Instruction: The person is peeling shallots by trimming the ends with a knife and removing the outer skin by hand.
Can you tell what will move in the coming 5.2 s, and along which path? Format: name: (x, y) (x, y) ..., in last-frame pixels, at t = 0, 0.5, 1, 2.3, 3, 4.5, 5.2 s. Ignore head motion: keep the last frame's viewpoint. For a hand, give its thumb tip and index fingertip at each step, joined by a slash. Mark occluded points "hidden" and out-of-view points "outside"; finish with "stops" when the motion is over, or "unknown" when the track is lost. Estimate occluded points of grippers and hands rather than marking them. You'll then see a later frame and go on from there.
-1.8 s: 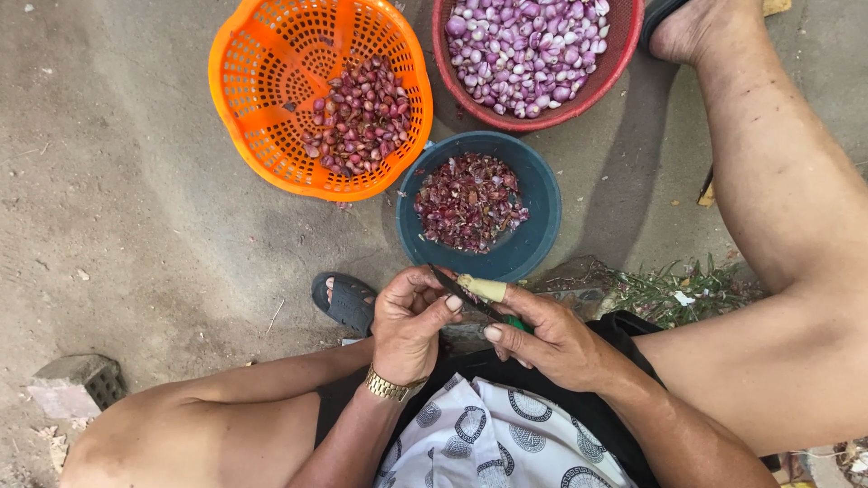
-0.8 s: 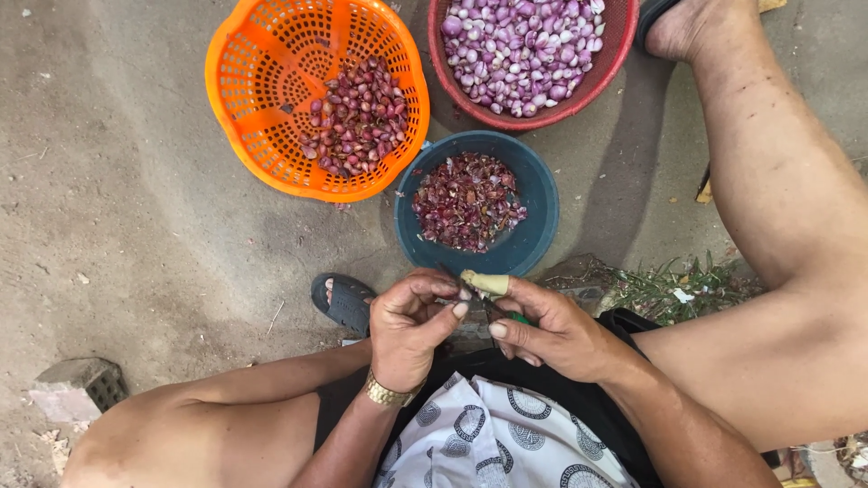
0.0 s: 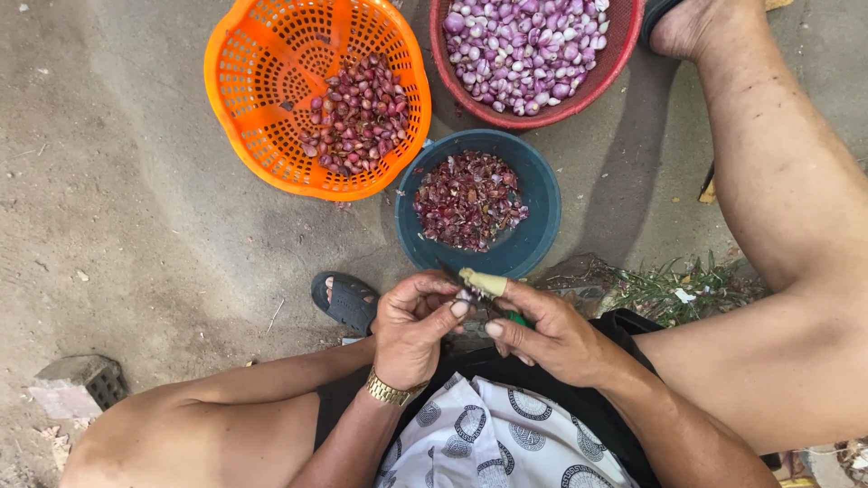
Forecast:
green-handled knife: (488, 304) (508, 297) (506, 265) (480, 257) (474, 310) (473, 315) (484, 322)
small shallot: (462, 297) (456, 278) hidden hidden hidden hidden hidden
left hand: (461, 306)/(451, 292) (463, 285)/(453, 274) (435, 93)/(416, 66) (378, 181)/(378, 165) (432, 293)/(423, 273) (445, 300)/(426, 291) (434, 295)/(434, 281)
right hand: (495, 326)/(471, 269) (502, 283)/(492, 235) (477, 276)/(482, 253) (480, 275)/(477, 236) (485, 320)/(455, 271) (479, 330)/(455, 281) (491, 311)/(468, 267)

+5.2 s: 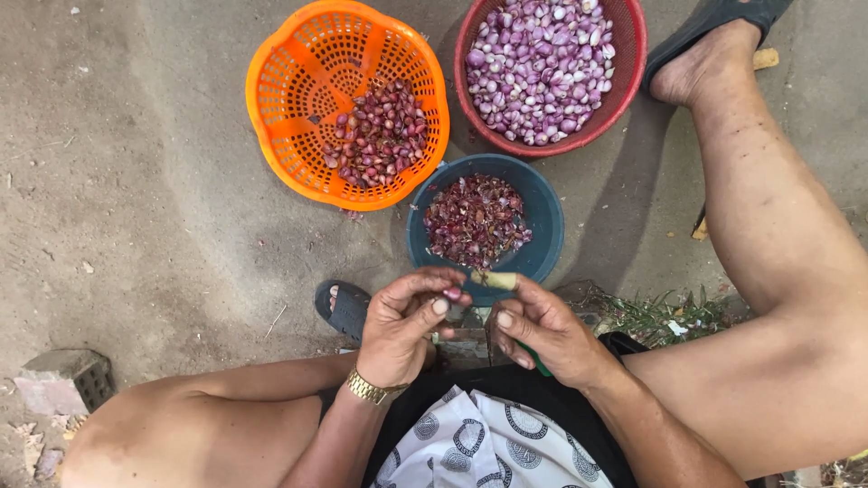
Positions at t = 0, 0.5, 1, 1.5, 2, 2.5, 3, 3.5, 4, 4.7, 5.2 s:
green-handled knife: (494, 328) (488, 320) (489, 321) (496, 323) (496, 324) (490, 322) (496, 323) (500, 318) (515, 305) (505, 296) (496, 284)
small shallot: (452, 293) (456, 297) (457, 298) (462, 292) (462, 292) (457, 296) (462, 289) (458, 285) (473, 233) hidden hidden
left hand: (447, 299)/(447, 286) (457, 305)/(448, 291) (458, 304)/(446, 290) (457, 300)/(455, 284) (458, 301)/(455, 283) (459, 303)/(450, 290) (458, 299)/(453, 275) (447, 291)/(445, 281) (473, 232)/(464, 223) (415, 135)/(414, 131) (409, 138)/(413, 131)
right hand: (502, 317)/(480, 274) (494, 332)/(472, 287) (494, 338)/(471, 285) (500, 325)/(478, 278) (498, 329)/(476, 281) (492, 338)/(469, 286) (498, 326)/(477, 279) (500, 318)/(485, 267) (502, 285)/(503, 244) (491, 294)/(488, 247) (492, 296)/(484, 250)

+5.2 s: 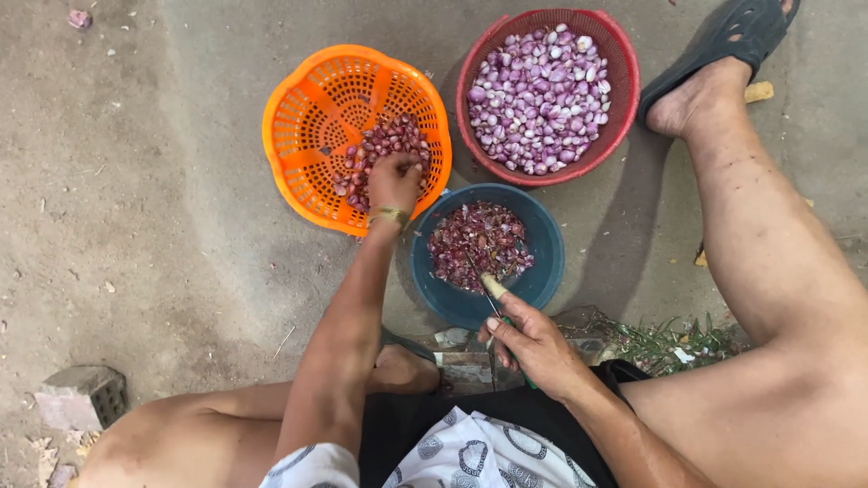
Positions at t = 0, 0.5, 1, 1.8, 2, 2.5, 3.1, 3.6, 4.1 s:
green-handled knife: (496, 313) (497, 332) (482, 353) (487, 358) (488, 359) (495, 359) (488, 354) (502, 363) (490, 360)
small shallot: hidden hidden (445, 321) (457, 330) (458, 332) (459, 325) (462, 333) (471, 339) (457, 327)
left hand: (417, 168)/(421, 161) (430, 271)/(432, 254) (442, 326)/(440, 316) (459, 340)/(446, 327) (462, 342)/(447, 332) (459, 333)/(461, 316) (465, 340)/(451, 329) (471, 343)/(464, 331) (454, 330)/(453, 322)
right hand: (492, 326)/(485, 279) (496, 328)/(489, 280) (489, 367)/(467, 316) (491, 377)/(470, 323) (492, 376)/(469, 322) (503, 359)/(480, 314) (496, 372)/(476, 320) (505, 363)/(483, 323) (496, 373)/(475, 323)

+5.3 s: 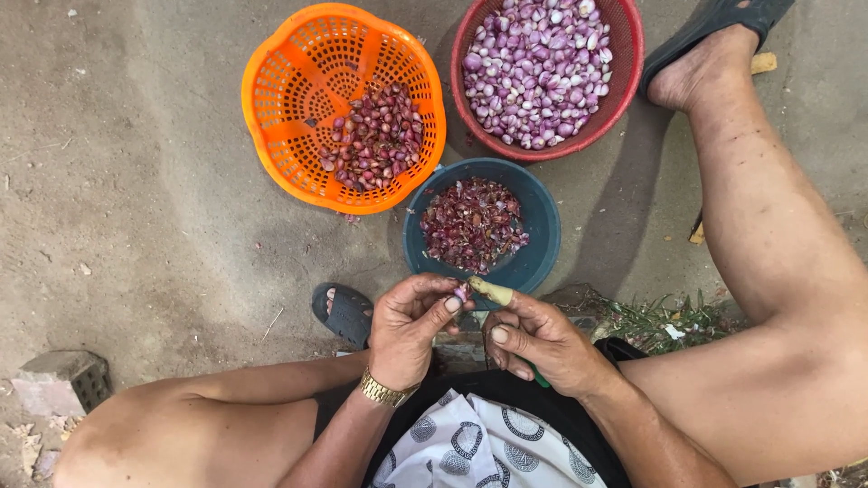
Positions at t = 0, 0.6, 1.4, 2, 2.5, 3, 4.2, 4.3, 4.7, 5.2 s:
green-handled knife: (495, 328) (518, 310) (521, 284) (494, 278) (491, 283) (501, 303) (488, 317) (494, 319) (481, 315) (488, 321)
small shallot: hidden hidden hidden hidden hidden hidden (468, 296) (467, 288) (451, 288) (460, 295)
left hand: (456, 305)/(452, 287) (449, 287)/(447, 273) (391, 155)/(394, 146) (388, 154)/(388, 143) (386, 154)/(385, 144) (419, 193)/(418, 178) (469, 302)/(461, 287) (466, 296)/(462, 276) (451, 291)/(439, 278) (466, 300)/(451, 290)
right hand: (496, 332)/(475, 292) (507, 306)/(497, 252) (500, 286)/(493, 269) (493, 294)/(488, 254) (490, 292)/(486, 248) (497, 287)/(487, 248) (494, 315)/(473, 277) (496, 310)/(475, 272) (490, 333)/(469, 279) (496, 324)/(473, 283)

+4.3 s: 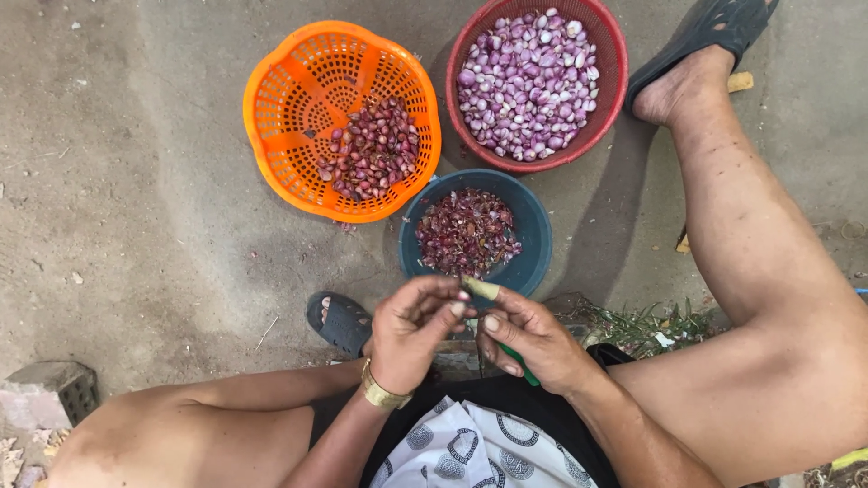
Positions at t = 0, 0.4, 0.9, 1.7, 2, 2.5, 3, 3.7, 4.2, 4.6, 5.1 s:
left hand: (461, 305)/(457, 285) (446, 301)/(434, 288) (461, 309)/(446, 299) stops
right hand: (490, 319)/(469, 282) (484, 341)/(464, 288) (490, 333)/(467, 293) (493, 327)/(471, 281) (486, 339)/(463, 287) (486, 335)/(461, 289) (488, 337)/(461, 293) (485, 340)/(462, 296) (484, 343)/(463, 294) (492, 336)/(469, 299) (486, 341)/(465, 301)

